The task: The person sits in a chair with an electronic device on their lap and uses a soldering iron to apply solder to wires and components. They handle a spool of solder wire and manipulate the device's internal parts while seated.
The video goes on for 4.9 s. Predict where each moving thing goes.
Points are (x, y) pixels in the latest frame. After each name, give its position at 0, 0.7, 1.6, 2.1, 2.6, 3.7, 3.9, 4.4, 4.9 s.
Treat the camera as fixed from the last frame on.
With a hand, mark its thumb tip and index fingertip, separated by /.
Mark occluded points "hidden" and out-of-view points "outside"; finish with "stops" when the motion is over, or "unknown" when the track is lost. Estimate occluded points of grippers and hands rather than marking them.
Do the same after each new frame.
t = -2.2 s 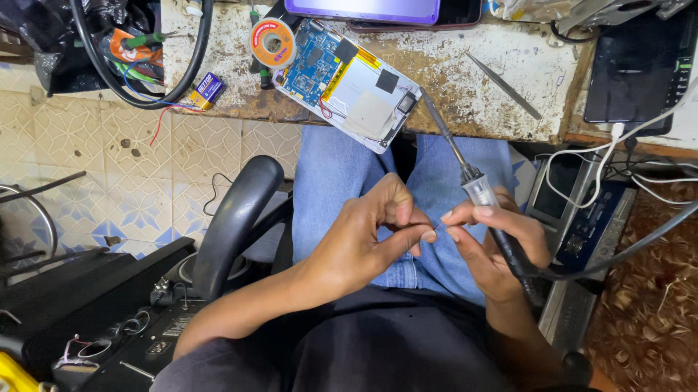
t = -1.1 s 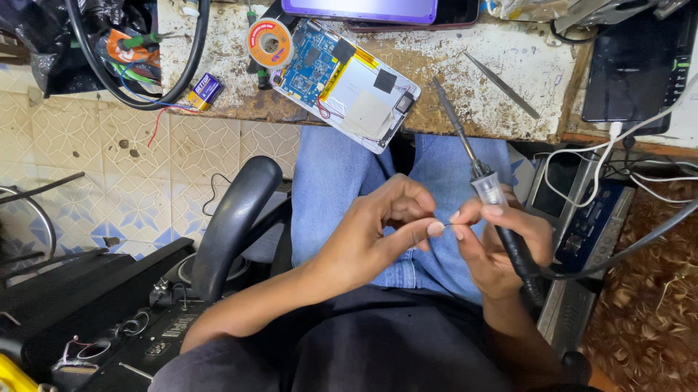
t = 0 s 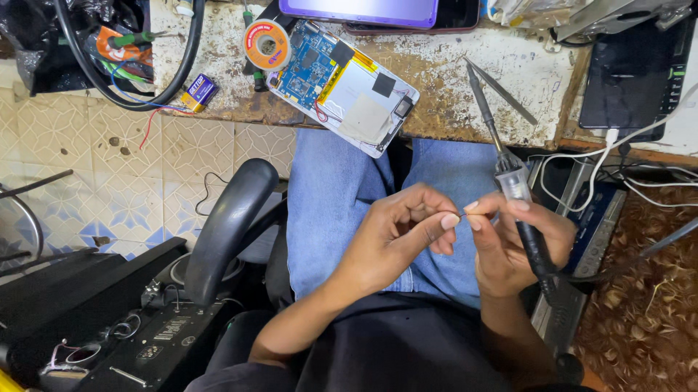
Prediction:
soldering iron with black handle: (514, 186) (476, 184) (450, 179) (483, 192) (488, 202) (447, 180) (444, 178) (442, 184) (437, 186)
short thin wire: (460, 216) (422, 215) (418, 220) (396, 191) (380, 170) (363, 160) stops
left hand: (454, 219)/(456, 220) (413, 221)/(424, 226) (412, 226)/(415, 221) (392, 185)/(392, 194) (376, 172)/(376, 181) (361, 164)/(363, 174) stops
right hand: (480, 218)/(524, 208) (436, 219)/(471, 203) (418, 217)/(447, 200) (477, 224)/(500, 209) (502, 226)/(519, 205) (463, 176)/(471, 177) (461, 174)/(470, 179) (458, 187)/(469, 181) (451, 187)/(463, 180)

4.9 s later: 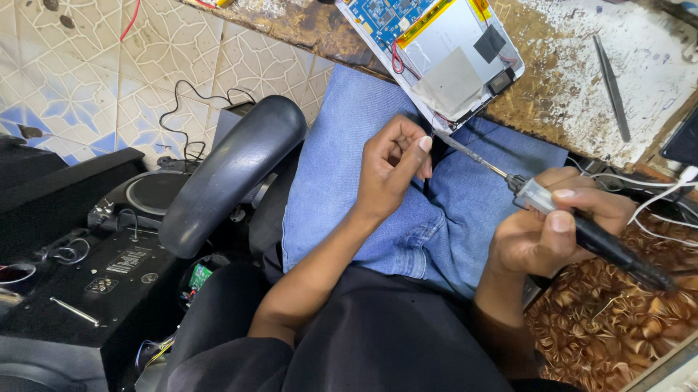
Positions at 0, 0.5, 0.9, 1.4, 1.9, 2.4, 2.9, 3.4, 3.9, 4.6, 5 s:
soldering iron with black handle: (534, 198) (533, 195) (536, 197) (545, 201) (543, 123) (567, 121) (597, 144) (635, 160) (625, 156) (625, 131) (627, 130)
solder spool with orange label: outside outside outside outside outside outside outside (511, 24) (547, 14) (521, 23) (521, 23)
short thin wire: (432, 135) (431, 135) (432, 135) (434, 136) hidden hidden hidden hidden hidden hidden (409, 145)
left hand: (429, 138)/(426, 150) (428, 138)/(426, 150) (428, 138)/(425, 150) (430, 140)/(426, 152) (430, 139)/(426, 151) (361, 63)/(369, 70) outside (528, 1)/(507, 20) (549, 4)/(543, 10) (466, 90)/(457, 101) (405, 149)/(403, 154)
right hand: (562, 208)/(567, 199) (558, 207)/(564, 199) (564, 209)/(569, 199) (578, 216)/(579, 205) (556, 150)/(575, 132) (585, 152)/(596, 129) (616, 176)/(622, 152) (662, 185)/(658, 167) (646, 179)/(645, 165) (639, 152)/(642, 136) (642, 150)/(646, 133)

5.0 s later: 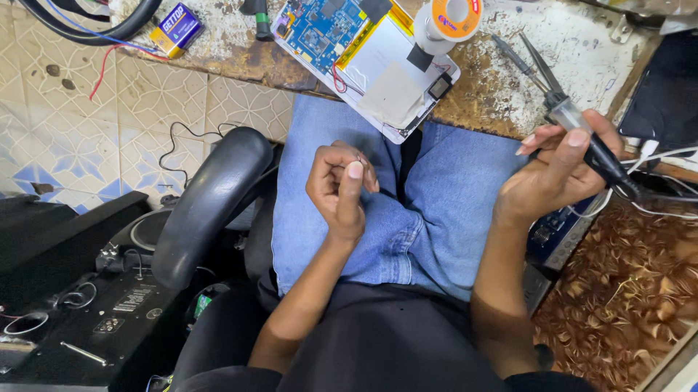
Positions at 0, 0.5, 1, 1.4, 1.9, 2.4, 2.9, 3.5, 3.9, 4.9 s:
soldering iron with black handle: (568, 118) (571, 120) (571, 121) (585, 168) (524, 181) (505, 169) (500, 166) (503, 171) (493, 171) (487, 172)
short thin wire: (360, 159) (400, 163) (403, 159) (398, 157) (385, 146) stops
left hand: (355, 164)/(357, 168) (396, 169)/(394, 175) (398, 165)/(397, 173) (392, 162)/(392, 171) (381, 149)/(386, 162) stops
right hand: (583, 135)/(587, 118) (583, 137)/(588, 121) (582, 140)/(585, 123) (603, 191)/(594, 172) (552, 187)/(538, 176) (533, 172)/(521, 162) (525, 164)/(516, 158) (530, 170)/(522, 162) (519, 167)/(520, 165) (512, 173)/(514, 164)

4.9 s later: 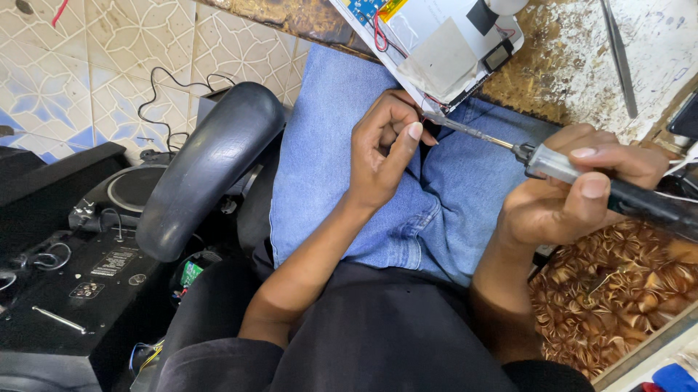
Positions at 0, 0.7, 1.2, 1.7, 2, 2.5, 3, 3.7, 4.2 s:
soldering iron with black handle: (553, 166) (549, 173) (547, 174) (545, 175) (545, 177) (621, 191) (646, 111) (641, 107) (587, 181)
right hand: (592, 172)/(585, 159) (581, 182)/(586, 172) (578, 184)/(585, 171) (577, 186)/(583, 171) (579, 188)/(582, 174) (656, 216)/(643, 202) (658, 137)/(660, 119) (653, 131)/(652, 116) (619, 199)/(616, 185)

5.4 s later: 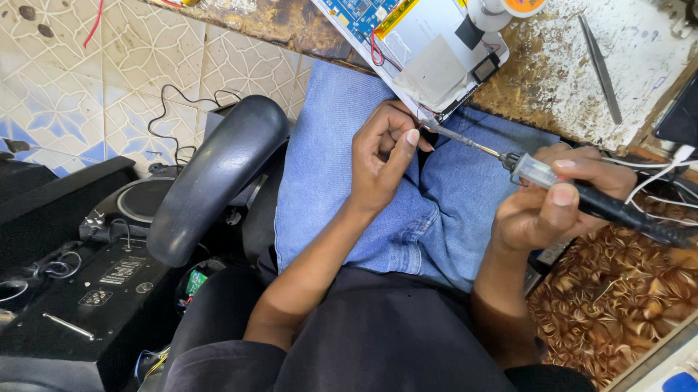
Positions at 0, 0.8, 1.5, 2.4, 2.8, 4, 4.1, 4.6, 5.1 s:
soldering iron with black handle: (536, 172) (536, 173) (534, 173) (554, 182) (550, 179) (576, 186) (574, 183) (570, 182) (570, 172)
short thin wire: (419, 127) (419, 127) (418, 127) (422, 126) (422, 128) (435, 128) stops
left hand: (415, 130)/(415, 140) (414, 130)/(415, 143) (414, 131)/(414, 141) (416, 131)/(417, 139) (416, 132)/(417, 141) (427, 132)/(426, 137) (427, 132)/(428, 136) (432, 132)/(430, 135) (433, 130)/(431, 133)
right hand: (563, 183)/(568, 169) (564, 185)/(568, 171) (564, 184)/(569, 171) (588, 200)/(584, 182) (584, 199)/(579, 181) (613, 210)/(608, 187) (612, 208)/(605, 184) (603, 204)/(600, 184) (604, 189)/(595, 172)

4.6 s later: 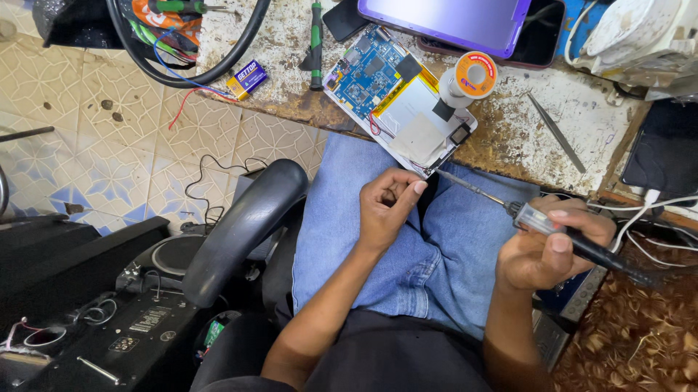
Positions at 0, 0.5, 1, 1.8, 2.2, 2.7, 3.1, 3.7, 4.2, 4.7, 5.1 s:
soldering iron with black handle: (534, 219) (534, 212) (531, 220) (516, 234) (508, 235) (505, 234) (504, 234) (513, 235) (514, 231) stops
right hand: (560, 235)/(561, 220) (561, 223)/(556, 211) (555, 234)/(557, 218) (533, 260)/(540, 243) (524, 263)/(532, 246) (521, 265)/(528, 245) (521, 265)/(529, 246) (530, 261)/(538, 244) (531, 255)/(541, 238) (532, 256)/(542, 236) (535, 251)/(545, 233)

